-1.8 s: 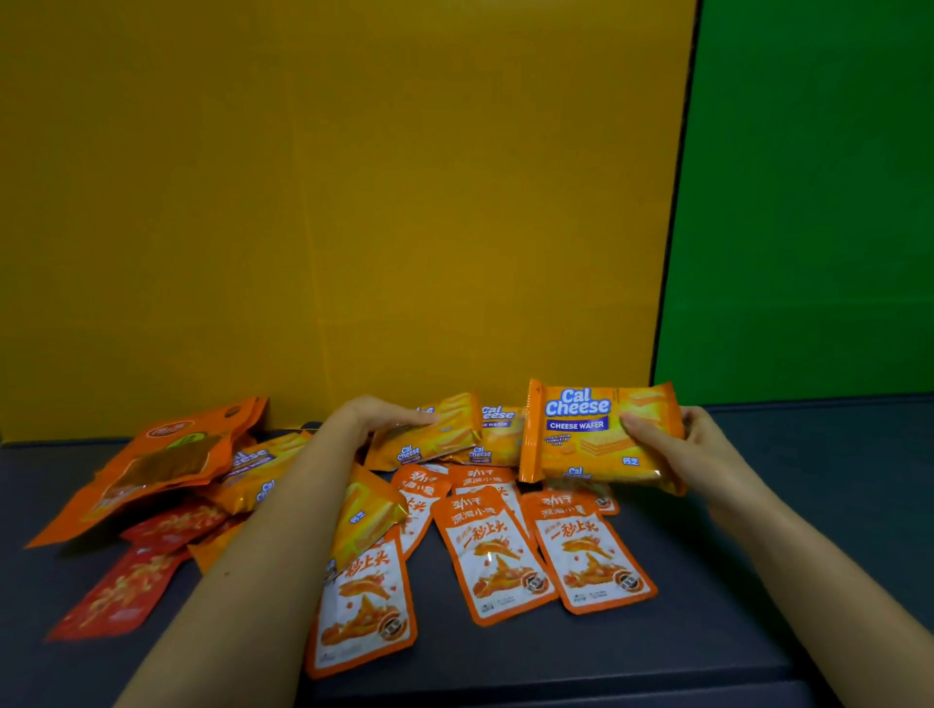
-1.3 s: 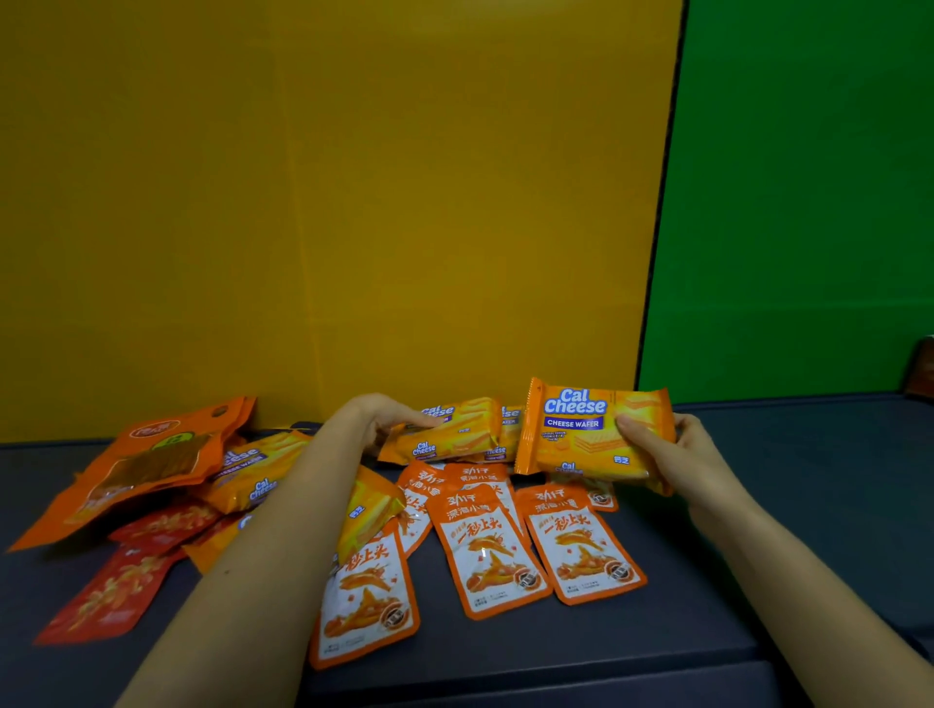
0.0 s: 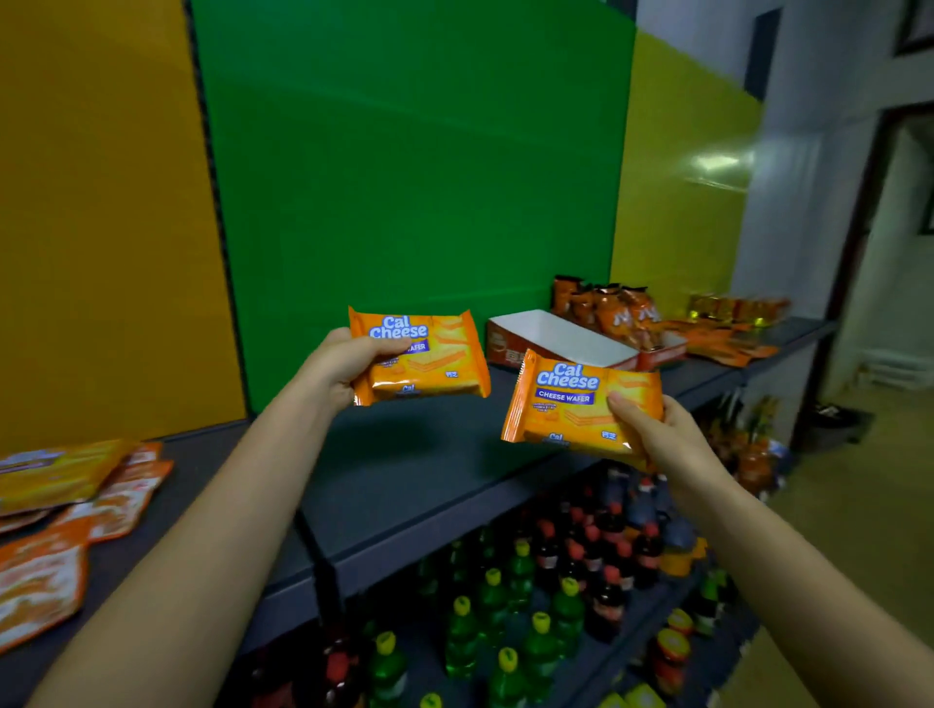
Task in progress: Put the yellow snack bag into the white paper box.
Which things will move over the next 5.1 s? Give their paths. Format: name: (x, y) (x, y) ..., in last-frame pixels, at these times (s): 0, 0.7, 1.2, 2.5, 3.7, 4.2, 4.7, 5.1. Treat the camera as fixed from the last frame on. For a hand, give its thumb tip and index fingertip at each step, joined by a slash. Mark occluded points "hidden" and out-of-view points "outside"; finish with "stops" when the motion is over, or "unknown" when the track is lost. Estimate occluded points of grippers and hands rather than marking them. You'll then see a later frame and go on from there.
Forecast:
yellow Cal Cheese wafer pack: (581, 407) (707, 359) (631, 302) (521, 336) stops
yellow Cal Cheese wafer pack: (419, 355) (595, 329) (558, 302) (544, 306) (564, 309) hidden hidden hidden
yellow Cal Cheese wafer pack: (55, 473) (55, 473) (55, 473) (55, 473) (55, 473) (55, 473) (55, 473) (34, 486)
left hand: (415, 349)/(407, 342) (588, 320)/(584, 316) (553, 295)/(539, 289) (493, 315)/(490, 306) (379, 422)/(351, 429) outside outside outside
right hand: (611, 391)/(620, 393) (736, 342)/(739, 341) (645, 287)/(655, 276) (542, 322)/(538, 307) (442, 387)/(423, 381) (236, 472)/(228, 476) (78, 447)/(132, 449) outside/(105, 419)

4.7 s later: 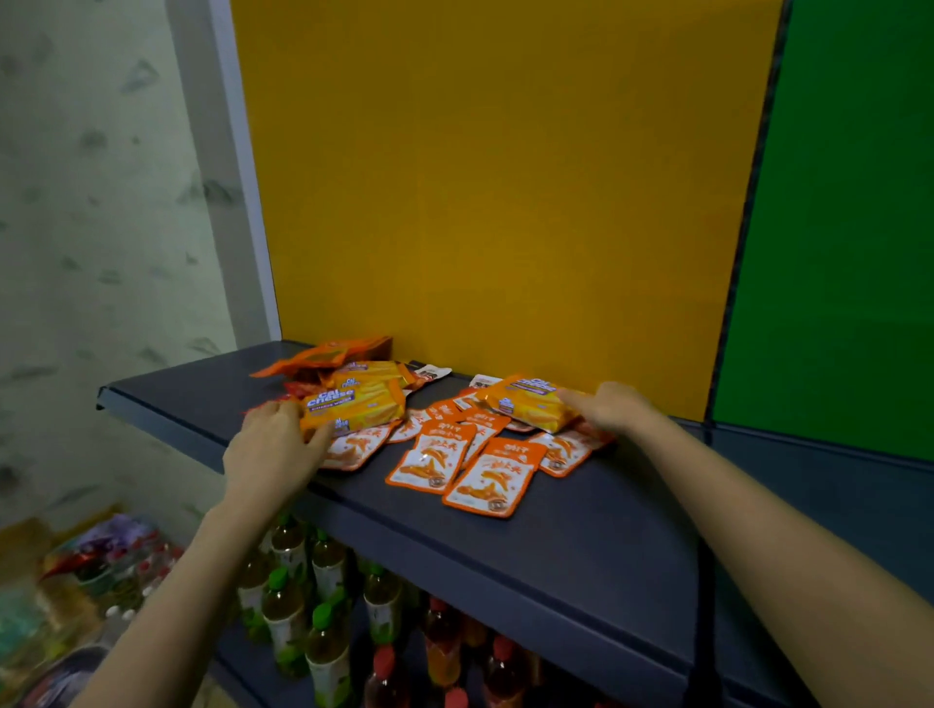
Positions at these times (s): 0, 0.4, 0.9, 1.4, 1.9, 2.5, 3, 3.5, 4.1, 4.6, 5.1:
yellow Cal Cheese wafer pack: (531, 401) (534, 403) (521, 393) (552, 362) (931, 497) hidden hidden hidden hidden outside outside
yellow Cal Cheese wafer pack: (352, 406) (356, 401) (353, 406) (330, 354) (601, 389) outside hidden outside outside outside outside
left hand: (332, 415)/(299, 418) (356, 397)/(297, 394) (353, 402)/(309, 383) (332, 350)/(333, 347) (590, 378)/(594, 373) outside unknown
right hand: (558, 389)/(593, 407) (517, 385)/(587, 373) (493, 386)/(553, 386) (552, 350)/(589, 351) outside unknown

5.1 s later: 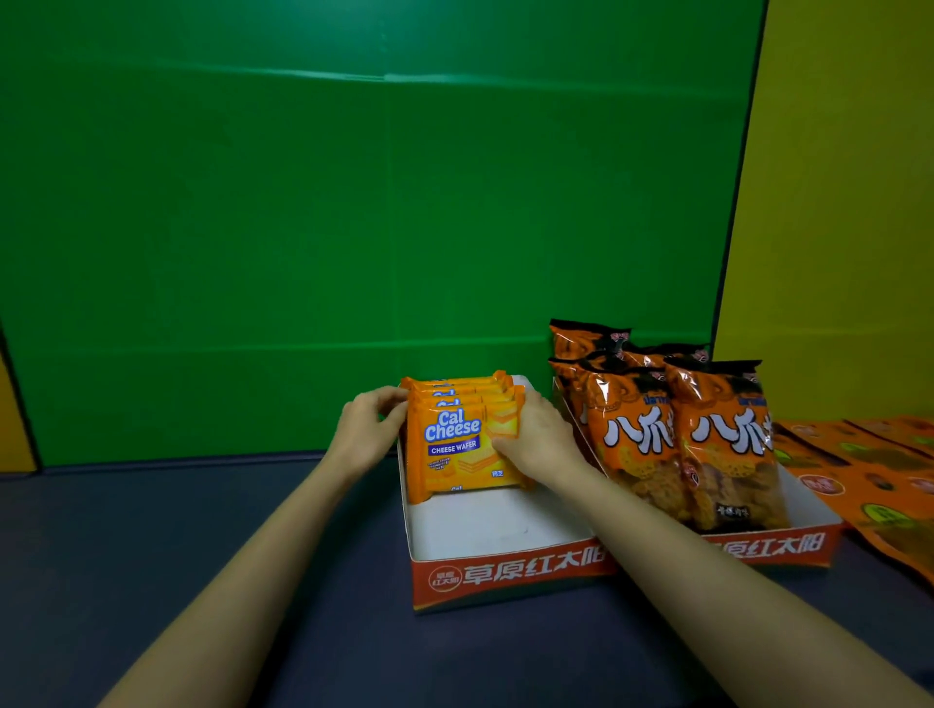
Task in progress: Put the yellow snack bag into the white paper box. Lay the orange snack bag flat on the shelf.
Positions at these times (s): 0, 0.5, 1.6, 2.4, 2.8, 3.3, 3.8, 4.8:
left hand: (406, 400)/(416, 393) (305, 428)/(301, 428) unknown
right hand: (491, 437)/(513, 393) (415, 446)/(410, 428) outside outside outside outside outside outside

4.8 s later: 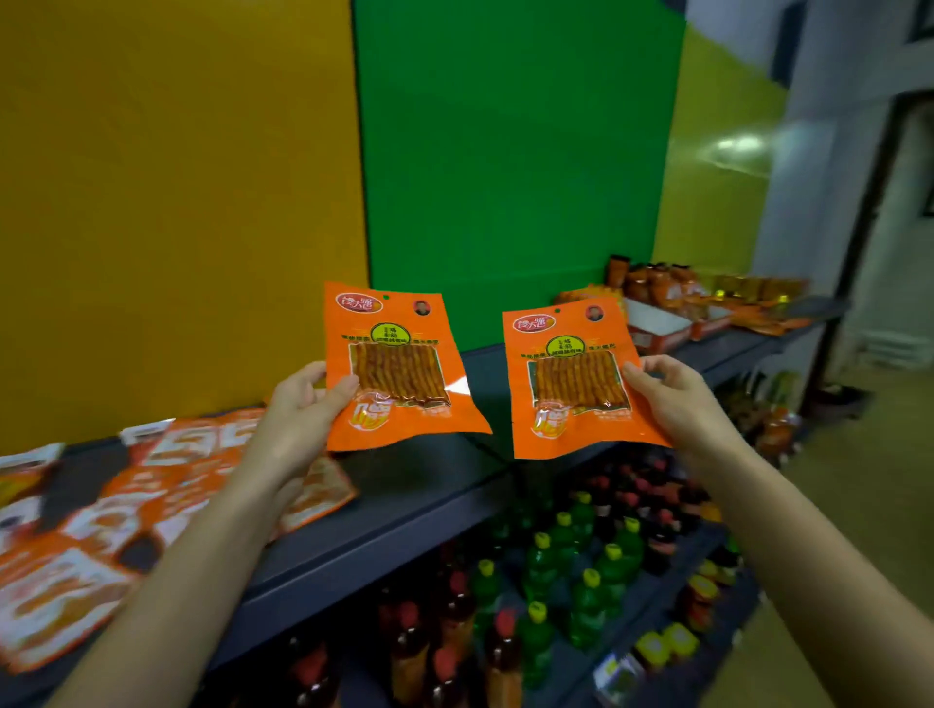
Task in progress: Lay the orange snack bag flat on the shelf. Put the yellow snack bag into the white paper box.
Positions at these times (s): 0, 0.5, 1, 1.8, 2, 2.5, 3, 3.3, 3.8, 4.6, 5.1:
large orange spicy strip bag: (581, 378) (856, 407) (930, 360) outside (920, 314) (845, 295) (794, 302) (792, 304) (832, 290) hidden hidden
large orange spicy strip bag: (397, 368) (697, 382) (792, 344) (848, 311) (843, 306) (803, 294) (789, 303) (790, 305) (812, 294) hidden hidden
left hand: (358, 375)/(365, 364) (674, 376)/(682, 372) (776, 341)/(785, 337) (838, 309)/(839, 306) (832, 305)/(838, 303) (793, 293)/(786, 293) (772, 303)/(759, 302) (769, 307)/(754, 302) (794, 299)/(785, 307) (839, 370)/(823, 397) (755, 464)/(758, 487)
right hand: (620, 356)/(619, 372) (907, 399)/(902, 409) outside outside outside (857, 287)/(858, 290) (797, 295)/(793, 299) (791, 300)/(794, 304) (810, 287)/(798, 283) (793, 347)/(774, 340) (713, 401)/(691, 397)

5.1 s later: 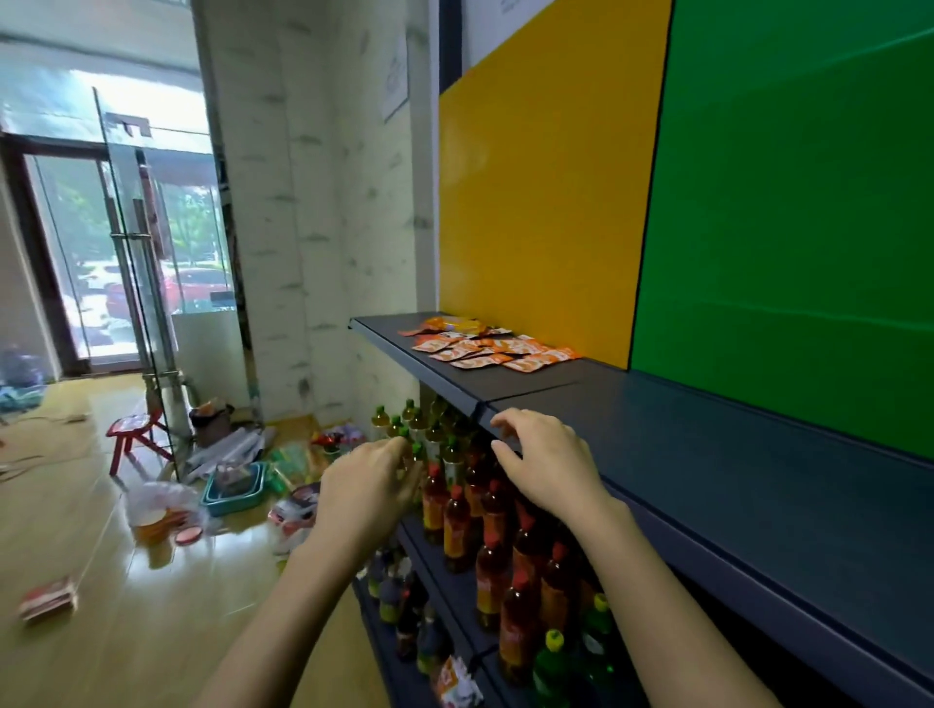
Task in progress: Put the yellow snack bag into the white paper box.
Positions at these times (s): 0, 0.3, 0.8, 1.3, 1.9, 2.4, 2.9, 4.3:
yellow Cal Cheese wafer pack: (463, 326) (463, 326) (463, 326) (463, 326) (462, 327) (462, 326) (459, 315) (653, 420)
yellow Cal Cheese wafer pack: hidden (443, 319) (443, 319) (443, 319) (450, 317) (456, 319) (454, 305) (670, 368)
left hand: (422, 455)/(406, 459) (391, 373)/(382, 375) (380, 330)/(376, 321) (402, 311)/(401, 309) (444, 308)/(438, 316) (445, 310)/(451, 323) (448, 306)/(454, 303) (636, 357)/(649, 345)
right hand: (493, 429)/(488, 409) (434, 353)/(435, 340) (424, 318)/(434, 314) (435, 315)/(461, 319) (451, 319)/(484, 329) (453, 320)/(481, 329) (467, 307)/(474, 314) (704, 431)/(684, 440)

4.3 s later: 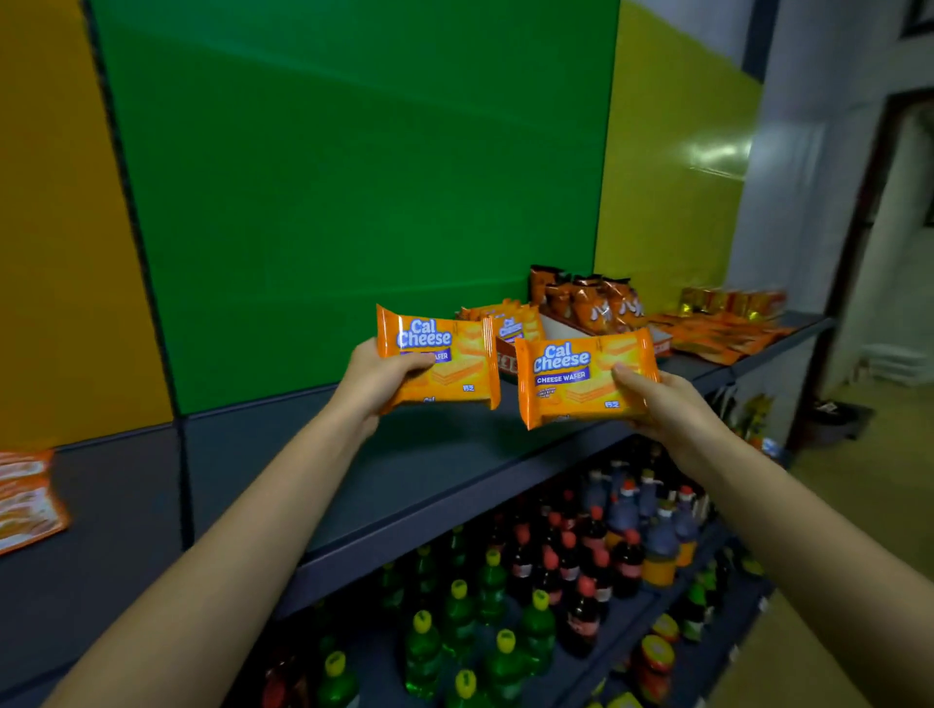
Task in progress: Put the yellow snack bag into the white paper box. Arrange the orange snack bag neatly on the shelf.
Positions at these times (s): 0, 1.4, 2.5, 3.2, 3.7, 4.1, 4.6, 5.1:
yellow Cal Cheese wafer pack: (587, 377) (576, 302) (564, 332) (572, 325) hidden hidden hidden hidden
yellow Cal Cheese wafer pack: (438, 358) (509, 322) (517, 322) (517, 322) hidden hidden hidden hidden
small orange and white snack pouch: (3, 518) (3, 518) (3, 518) (3, 518) (3, 518) (3, 518) (5, 519) outside
left hand: (436, 359)/(429, 344) (528, 328)/(511, 315) (498, 324)/(493, 316) (369, 407)/(338, 438) outside outside outside outside
right hand: (610, 363)/(611, 374) (581, 294)/(578, 287) (554, 330)/(548, 305) (436, 379)/(417, 375) (112, 560)/(94, 552) outside/(12, 502) outside/(13, 445) outside

